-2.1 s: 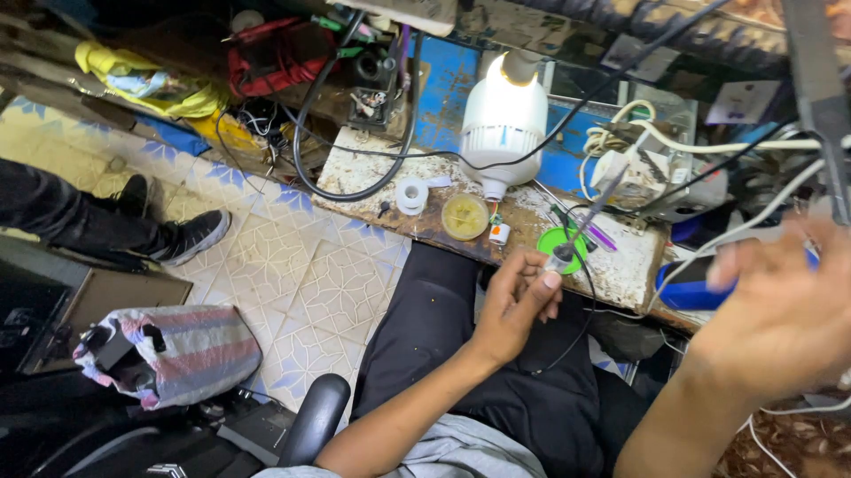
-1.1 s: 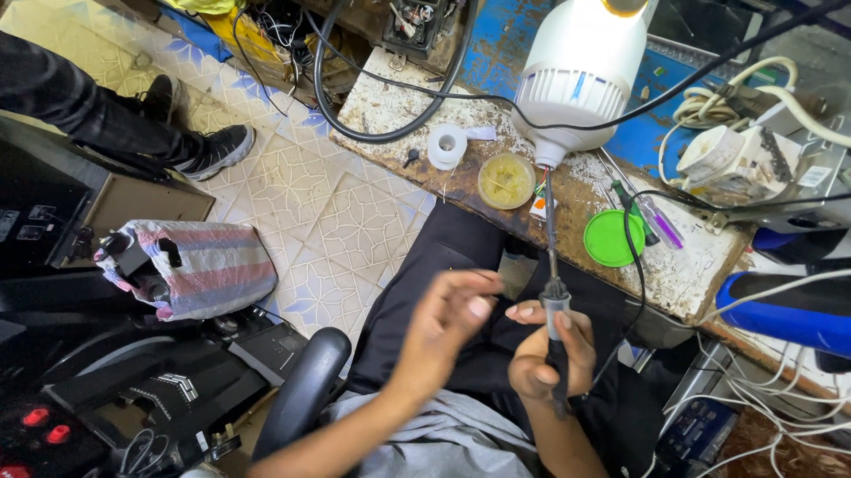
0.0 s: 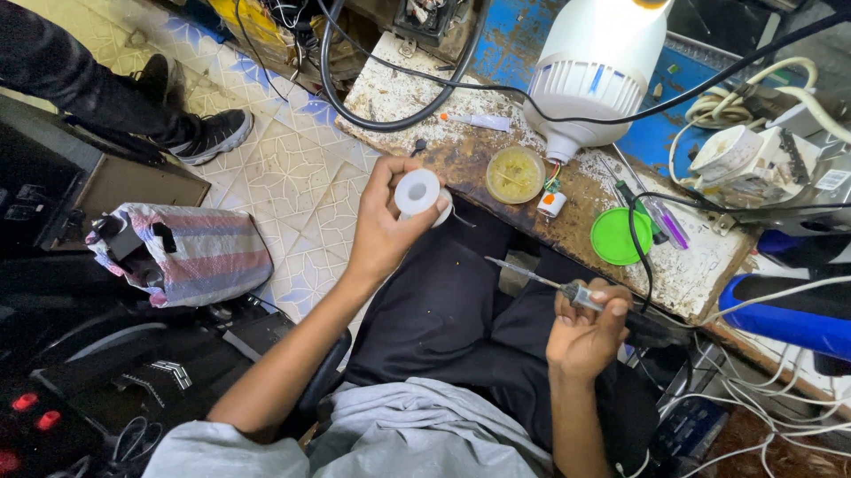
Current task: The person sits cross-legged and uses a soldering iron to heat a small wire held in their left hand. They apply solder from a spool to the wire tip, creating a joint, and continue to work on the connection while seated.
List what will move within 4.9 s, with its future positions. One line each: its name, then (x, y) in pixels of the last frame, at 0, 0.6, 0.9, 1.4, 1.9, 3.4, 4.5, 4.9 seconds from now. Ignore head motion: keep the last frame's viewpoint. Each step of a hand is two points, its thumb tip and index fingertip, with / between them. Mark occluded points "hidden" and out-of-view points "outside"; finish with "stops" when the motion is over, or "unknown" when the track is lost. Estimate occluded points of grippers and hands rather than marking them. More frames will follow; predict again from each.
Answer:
soldering iron: (581, 295) (585, 291) (578, 290) (577, 293) (575, 293) (574, 294) (558, 318) (602, 304)
white solder spool: (419, 194) (414, 222) (407, 227) (411, 230) (410, 231) (416, 231) (389, 219) (393, 212)
left hand: (447, 204)/(419, 169) (449, 221)/(428, 214) (445, 217)/(421, 215) (447, 218)/(424, 218) (446, 220)/(423, 217) (451, 223)/(428, 219) (427, 209)/(404, 209) (429, 209)/(407, 204)
right hand: (619, 303)/(595, 302) (612, 299)/(604, 287) (603, 298)/(598, 286) (600, 300)/(594, 291) (599, 301)/(591, 292) (599, 301)/(590, 293) (566, 349)/(562, 350) (608, 340)/(614, 328)

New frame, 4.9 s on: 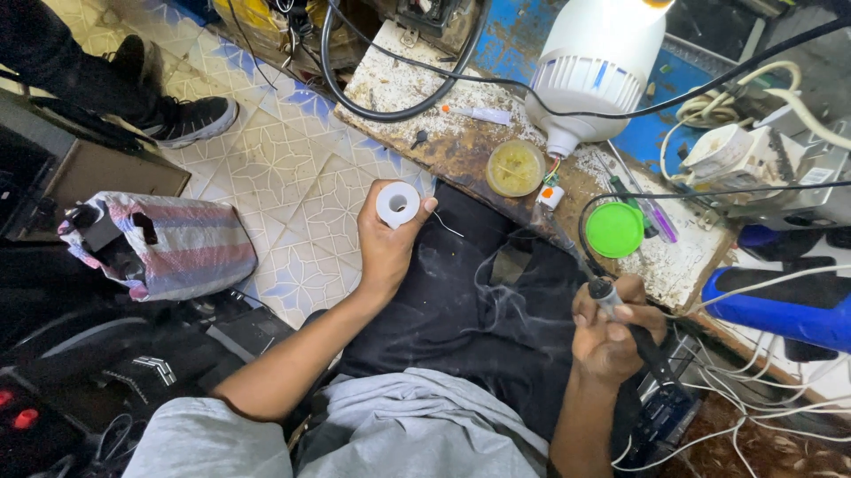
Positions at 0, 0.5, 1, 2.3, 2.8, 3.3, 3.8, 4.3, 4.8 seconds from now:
soldering iron: (605, 295) outside (838, 65) (576, 259) (574, 259) (573, 260) (574, 260) (585, 261) (588, 262)
white solder spool: (398, 203) (406, 204) (407, 205) (401, 207) (403, 208) (402, 209) (403, 207) (411, 183) (465, 118)
left hand: (435, 201)/(412, 196) (439, 203)/(418, 198) (441, 205)/(419, 200) (437, 200)/(413, 194) (438, 201)/(414, 193) (438, 201)/(414, 193) (437, 201)/(414, 194) (444, 184)/(420, 168) (481, 145)/(472, 108)
right hand: (610, 329)/(617, 317) (778, 294)/outside (686, 167)/(817, 81) (608, 267)/(597, 258) (605, 270)/(594, 261) (605, 267)/(594, 261) (608, 267)/(596, 262) (617, 267)/(606, 261) (619, 270)/(610, 263)

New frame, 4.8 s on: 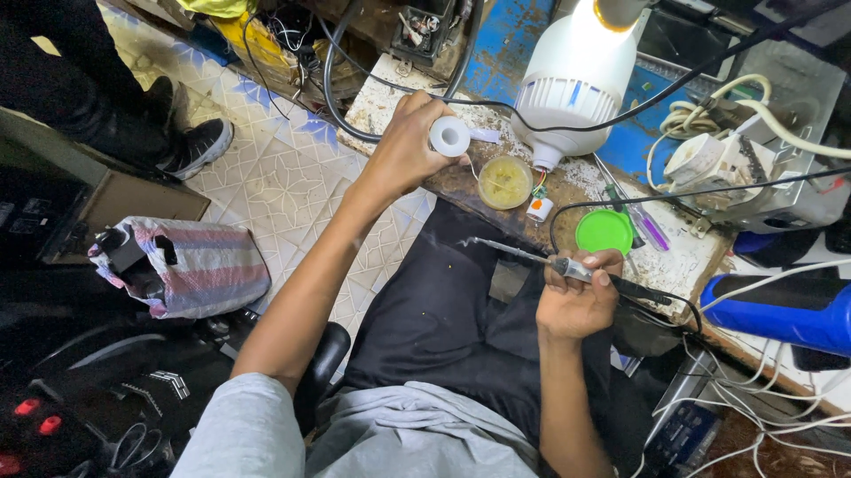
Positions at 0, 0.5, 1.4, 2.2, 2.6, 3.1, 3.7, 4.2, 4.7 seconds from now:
soldering iron: (572, 268) (571, 266) (570, 268) (526, 250) (537, 248) stops
left hand: (465, 160)/(455, 127) (454, 157)/(469, 111) (418, 162)/(409, 157) (423, 219)/(422, 211) (421, 221)/(415, 219) (428, 227)/(422, 225) stops
right hand: (601, 275)/(593, 269) (600, 273)/(594, 266) (601, 272)/(594, 264) (531, 266)/(534, 248) (550, 250)/(558, 250) stops

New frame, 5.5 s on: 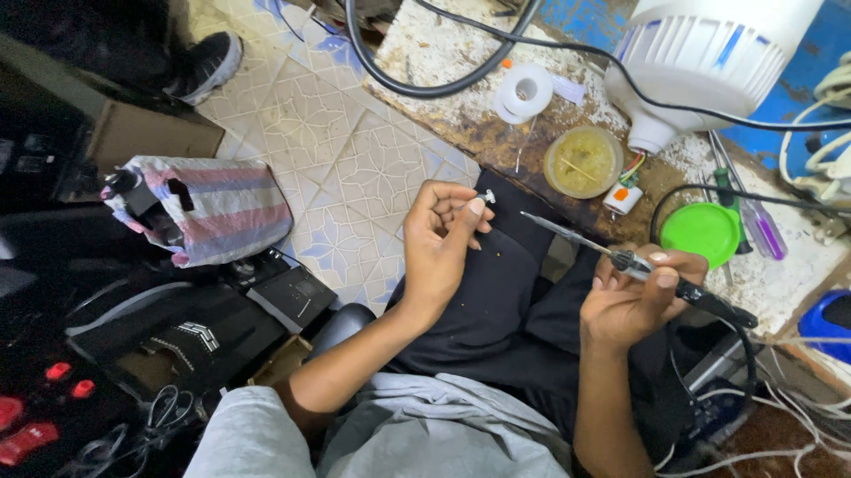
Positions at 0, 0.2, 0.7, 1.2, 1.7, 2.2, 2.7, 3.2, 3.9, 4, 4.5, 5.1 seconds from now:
soldering iron: (633, 266) (642, 269) (640, 255) (628, 216) (628, 240) (624, 236) stops
small black connector with short wire: (487, 197) (492, 173) (492, 169) (498, 168) (506, 174) stops
left hand: (478, 201)/(473, 197) (484, 179)/(482, 171) (484, 173)/(485, 164) (488, 173)/(489, 167) (497, 178)/(494, 173) stops
right hand: (668, 273)/(663, 266) (676, 279)/(673, 273) (665, 273)/(657, 258) (666, 231)/(654, 218) (657, 247)/(656, 246) (651, 238)/(658, 244) stops

